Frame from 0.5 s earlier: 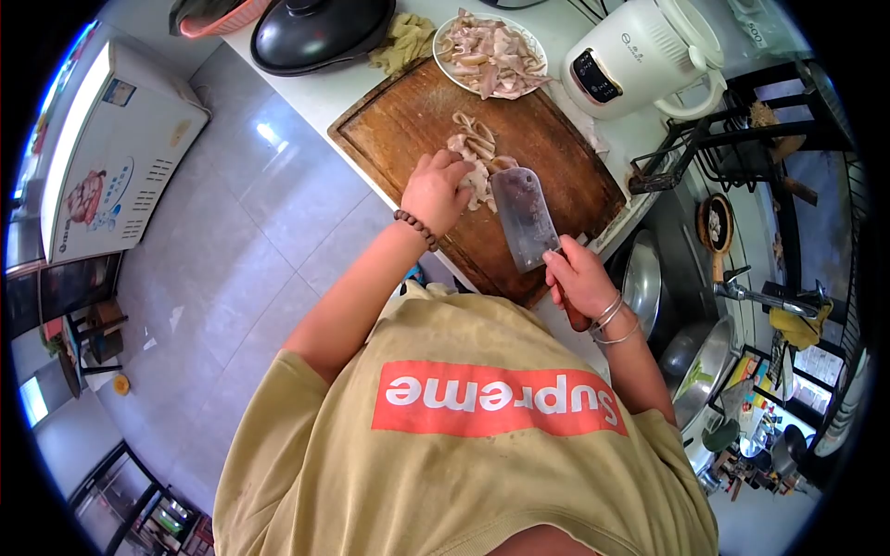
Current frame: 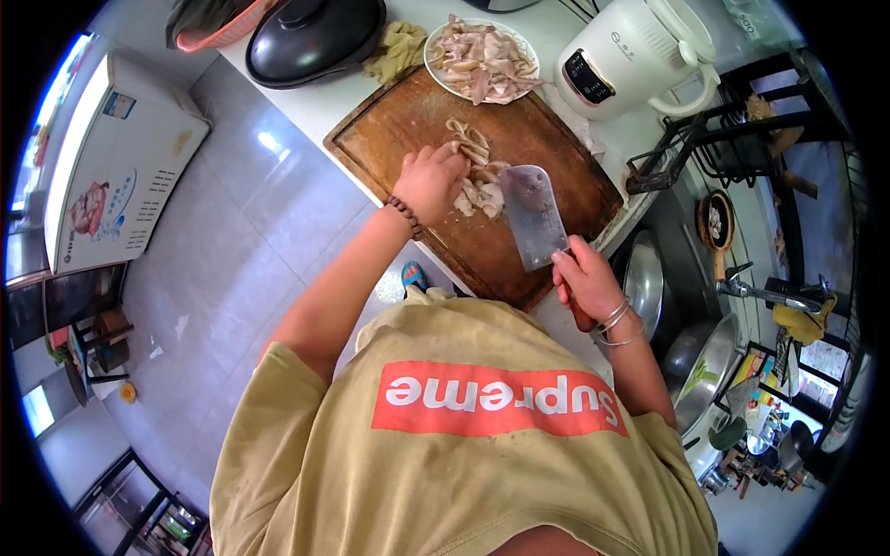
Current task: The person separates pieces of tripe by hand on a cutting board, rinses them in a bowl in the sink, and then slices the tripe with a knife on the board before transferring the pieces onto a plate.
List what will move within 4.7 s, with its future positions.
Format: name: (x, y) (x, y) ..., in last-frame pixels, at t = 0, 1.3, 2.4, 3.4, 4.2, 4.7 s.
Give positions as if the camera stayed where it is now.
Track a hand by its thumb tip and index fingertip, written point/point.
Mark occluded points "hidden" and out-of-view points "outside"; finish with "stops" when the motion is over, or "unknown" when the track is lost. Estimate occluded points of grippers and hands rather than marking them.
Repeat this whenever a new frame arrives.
steel cleaver with wooden handle: (537, 229) (507, 201) (563, 99) (576, 170) (596, 197) (598, 209)
bunch of sliced tripe: (476, 171) (484, 156) (468, 54) hidden hidden hidden
small tripe scrap: hidden hidden (562, 109) (539, 186) stops
left hand: (454, 183)/(459, 173) (490, 200)/(485, 145) (453, 67)/(451, 46) (432, 18)/(433, 16) (480, 48)/(488, 39) (476, 151)/(475, 114)
right hand: (555, 257)/(562, 267) (514, 216)/(508, 224) (571, 129)/(568, 135) (584, 210)/(583, 201) (597, 238)/(597, 228) (598, 252)/(598, 242)

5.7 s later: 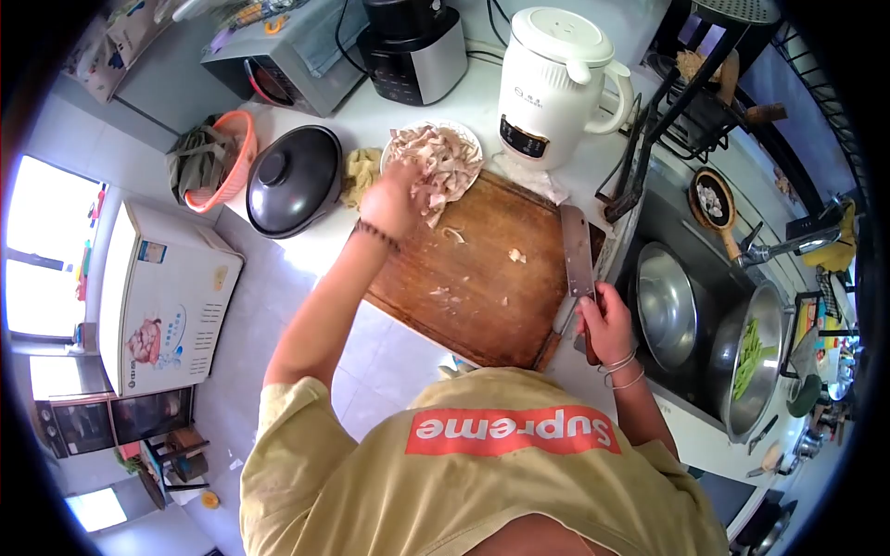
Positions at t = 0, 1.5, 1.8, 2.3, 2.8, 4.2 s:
steel cleaver with wooden handle: (578, 261) (581, 260) (581, 261) (567, 258) (562, 262) (542, 289)
left hand: (430, 192)/(423, 173) (478, 214)/(487, 203) (438, 157)/(447, 140) (425, 222)/(426, 213) (436, 211)/(437, 195) (448, 280)/(456, 268)
right hand: (583, 300)/(584, 291) (587, 298)/(586, 289) (586, 299)/(586, 291) (573, 295)/(573, 287) (567, 300)/(569, 291) (563, 317)/(556, 315)

